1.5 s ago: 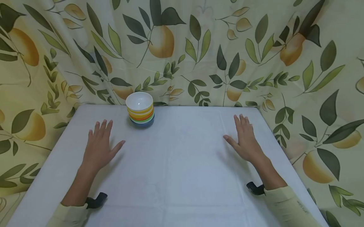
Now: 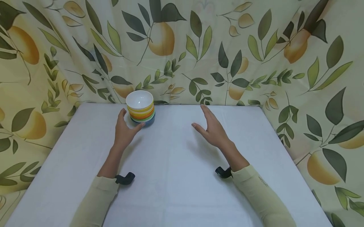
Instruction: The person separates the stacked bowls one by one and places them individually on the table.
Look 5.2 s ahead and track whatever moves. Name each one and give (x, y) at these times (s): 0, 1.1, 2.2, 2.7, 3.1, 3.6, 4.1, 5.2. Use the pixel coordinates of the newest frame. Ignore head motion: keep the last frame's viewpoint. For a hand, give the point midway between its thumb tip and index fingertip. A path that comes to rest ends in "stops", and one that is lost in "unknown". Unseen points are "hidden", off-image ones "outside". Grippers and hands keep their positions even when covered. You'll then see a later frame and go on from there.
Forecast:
right hand: (203, 114) (182, 108) (169, 100) (162, 97) (153, 98) (147, 101) stops

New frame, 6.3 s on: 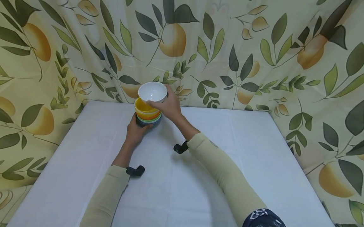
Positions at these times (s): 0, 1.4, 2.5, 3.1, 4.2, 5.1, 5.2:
white bowl: (152, 93) (171, 95) (176, 107) (178, 112) (178, 116) stops
right hand: (161, 93) (178, 96) (183, 108) (185, 112) (185, 117) stops

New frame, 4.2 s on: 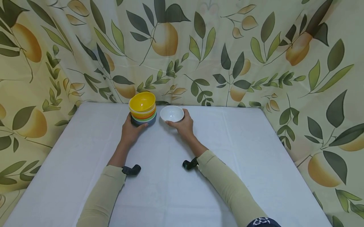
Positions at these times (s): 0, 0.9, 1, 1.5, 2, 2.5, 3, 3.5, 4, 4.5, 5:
right hand: (179, 115) (179, 117) (179, 117) (180, 117) (178, 106) (161, 100) (151, 102) (151, 101) stops

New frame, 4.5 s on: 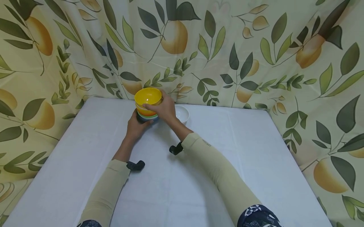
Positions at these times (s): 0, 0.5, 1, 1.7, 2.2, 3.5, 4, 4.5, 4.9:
yellow bowl: (148, 98) (150, 97) (158, 96) (167, 98) (173, 99) (188, 106) (192, 109) (197, 110) (201, 111)
right hand: (156, 96) (159, 96) (166, 96) (174, 98) (181, 99) (196, 106) (200, 109) (204, 110) (209, 112)

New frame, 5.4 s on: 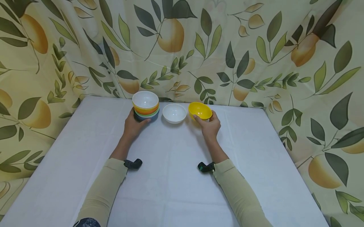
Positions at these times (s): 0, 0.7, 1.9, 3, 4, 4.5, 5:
right hand: (207, 112) (207, 115) (207, 111) (169, 101) (155, 103) stops

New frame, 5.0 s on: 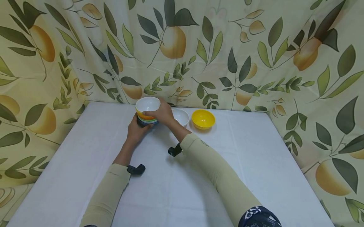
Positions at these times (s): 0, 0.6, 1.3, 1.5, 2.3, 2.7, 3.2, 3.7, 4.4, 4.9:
white bowl: (148, 105) (148, 103) (149, 100) (150, 100) (156, 102) (161, 103) (169, 105) (177, 108) (184, 109) (190, 110)
right hand: (157, 106) (157, 103) (157, 101) (158, 100) (164, 102) (169, 104) (177, 105) (185, 108) (192, 109) (199, 110)

